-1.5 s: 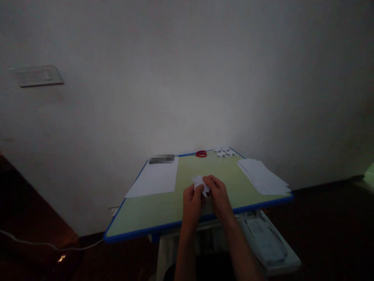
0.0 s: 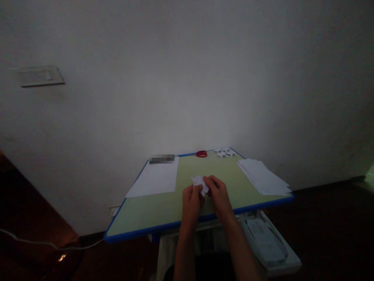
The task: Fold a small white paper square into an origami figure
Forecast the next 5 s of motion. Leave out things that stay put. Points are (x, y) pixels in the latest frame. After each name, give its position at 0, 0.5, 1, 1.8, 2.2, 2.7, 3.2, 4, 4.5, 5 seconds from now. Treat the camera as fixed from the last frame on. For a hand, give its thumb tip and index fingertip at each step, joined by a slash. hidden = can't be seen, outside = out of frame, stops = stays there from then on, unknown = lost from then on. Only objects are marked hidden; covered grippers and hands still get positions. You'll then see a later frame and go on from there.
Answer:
small folded white origami paper: (200, 184) (199, 183) (200, 185) (197, 183) (197, 180) (196, 180) (198, 180) (198, 180) (204, 189) (203, 203)
left hand: (201, 184)/(201, 195) (202, 181)/(202, 192) (205, 180)/(204, 192) (201, 179)/(204, 192) (196, 177)/(201, 192) (197, 177)/(201, 188) (196, 178)/(193, 173) (200, 183)/(194, 172) (201, 186)/(202, 182) (198, 200)/(202, 201)
right hand: (203, 179)/(207, 187) (203, 179)/(205, 185) (204, 181)/(206, 187) (203, 179)/(202, 180) (199, 184)/(196, 177) (199, 182)/(196, 176) (202, 179)/(201, 172) (205, 177)/(203, 172) (208, 183)/(205, 181) (207, 200)/(203, 201)

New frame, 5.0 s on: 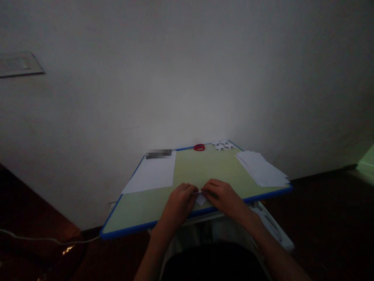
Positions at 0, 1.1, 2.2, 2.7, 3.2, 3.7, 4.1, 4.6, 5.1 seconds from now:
left hand: (196, 195)/(200, 196) (195, 199)/(201, 200) (194, 198)/(198, 197) (193, 196)/(198, 194) (192, 198)/(192, 197) (194, 198)/(194, 198) (197, 198)/(196, 194) (198, 198)/(196, 196) (198, 197)/(197, 198)

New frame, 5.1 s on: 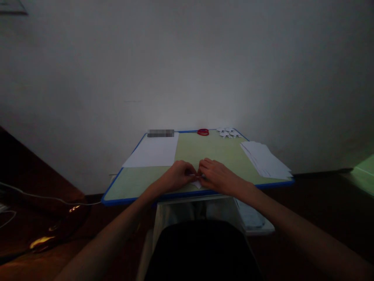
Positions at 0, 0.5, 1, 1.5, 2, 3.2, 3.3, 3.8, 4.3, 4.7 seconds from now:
small folded white origami paper: (198, 182) (199, 180) (198, 179) (199, 174) (200, 180) (203, 196) (201, 194) (202, 194) (202, 192) (202, 199)
left hand: (198, 178)/(196, 179) (196, 177)/(195, 180) (198, 177)/(195, 178) (200, 174)/(199, 172) (200, 184)/(199, 171) (196, 194)/(214, 187) (195, 194)/(214, 187) (195, 193)/(208, 186) (200, 194)/(201, 188) (202, 201)/(204, 197)
right hand: (200, 179)/(201, 177) (202, 176)/(200, 177) (200, 178)/(201, 178) (200, 175)/(201, 174) (205, 184)/(204, 183) (211, 191)/(212, 198) (210, 192)/(210, 197) (208, 193)/(206, 195) (210, 200)/(203, 185) (216, 204)/(209, 202)

